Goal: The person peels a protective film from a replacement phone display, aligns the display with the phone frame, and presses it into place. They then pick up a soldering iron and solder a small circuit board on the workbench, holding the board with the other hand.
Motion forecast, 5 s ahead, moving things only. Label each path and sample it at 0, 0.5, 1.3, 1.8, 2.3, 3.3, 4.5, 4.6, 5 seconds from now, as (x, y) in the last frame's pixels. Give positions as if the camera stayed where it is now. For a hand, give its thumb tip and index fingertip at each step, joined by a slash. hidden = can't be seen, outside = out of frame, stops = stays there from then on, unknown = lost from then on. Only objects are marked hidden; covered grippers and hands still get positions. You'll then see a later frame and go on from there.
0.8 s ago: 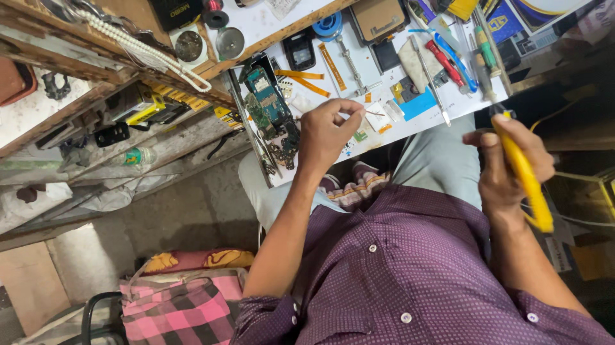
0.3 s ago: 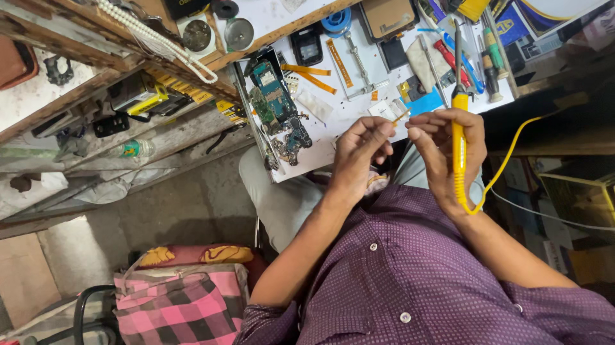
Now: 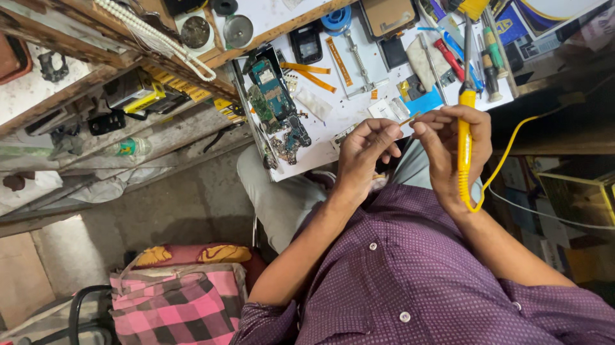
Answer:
yellow soldering iron: (466, 112) (459, 115) (454, 120) (458, 119) (448, 125) (467, 119) (469, 124) stops
thin orange flex strip: (407, 121) (409, 128) (406, 135) (401, 135) (403, 137) (414, 127) stops
small white and green circuit board: (340, 140) (340, 140) (340, 140) (340, 140) (340, 140) (349, 137) (358, 116) (357, 117) (358, 123)
left hand: (392, 130)/(396, 129) (402, 135)/(407, 132) (397, 137)/(406, 133) (394, 146)/(409, 133) (391, 139)/(405, 135) (357, 151)/(346, 125) (364, 132)/(342, 89) (359, 134)/(341, 87) (373, 135)/(362, 112)
right hand: (420, 126)/(447, 114) (416, 132)/(442, 114) (416, 139)/(435, 126) (419, 134)/(439, 125) (413, 138)/(429, 130) (429, 130)/(447, 121) (432, 134)/(450, 126) stops

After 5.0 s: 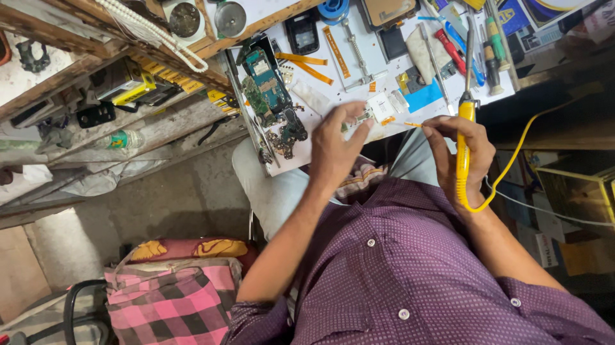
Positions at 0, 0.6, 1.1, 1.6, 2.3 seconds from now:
yellow soldering iron: (466, 119) (438, 123) (435, 117) (418, 120) (420, 119)
thin orange flex strip: (412, 125) (394, 128) (388, 135) (381, 138) (375, 139)
left hand: (371, 128)/(359, 104) (388, 134)/(395, 133) (372, 135)/(373, 135) (371, 141)/(374, 139) (364, 146)/(361, 135)
right hand: (428, 129)/(445, 121) (402, 138)/(418, 126) (401, 136)/(415, 125) (392, 142)/(402, 131) (392, 137)/(404, 126)

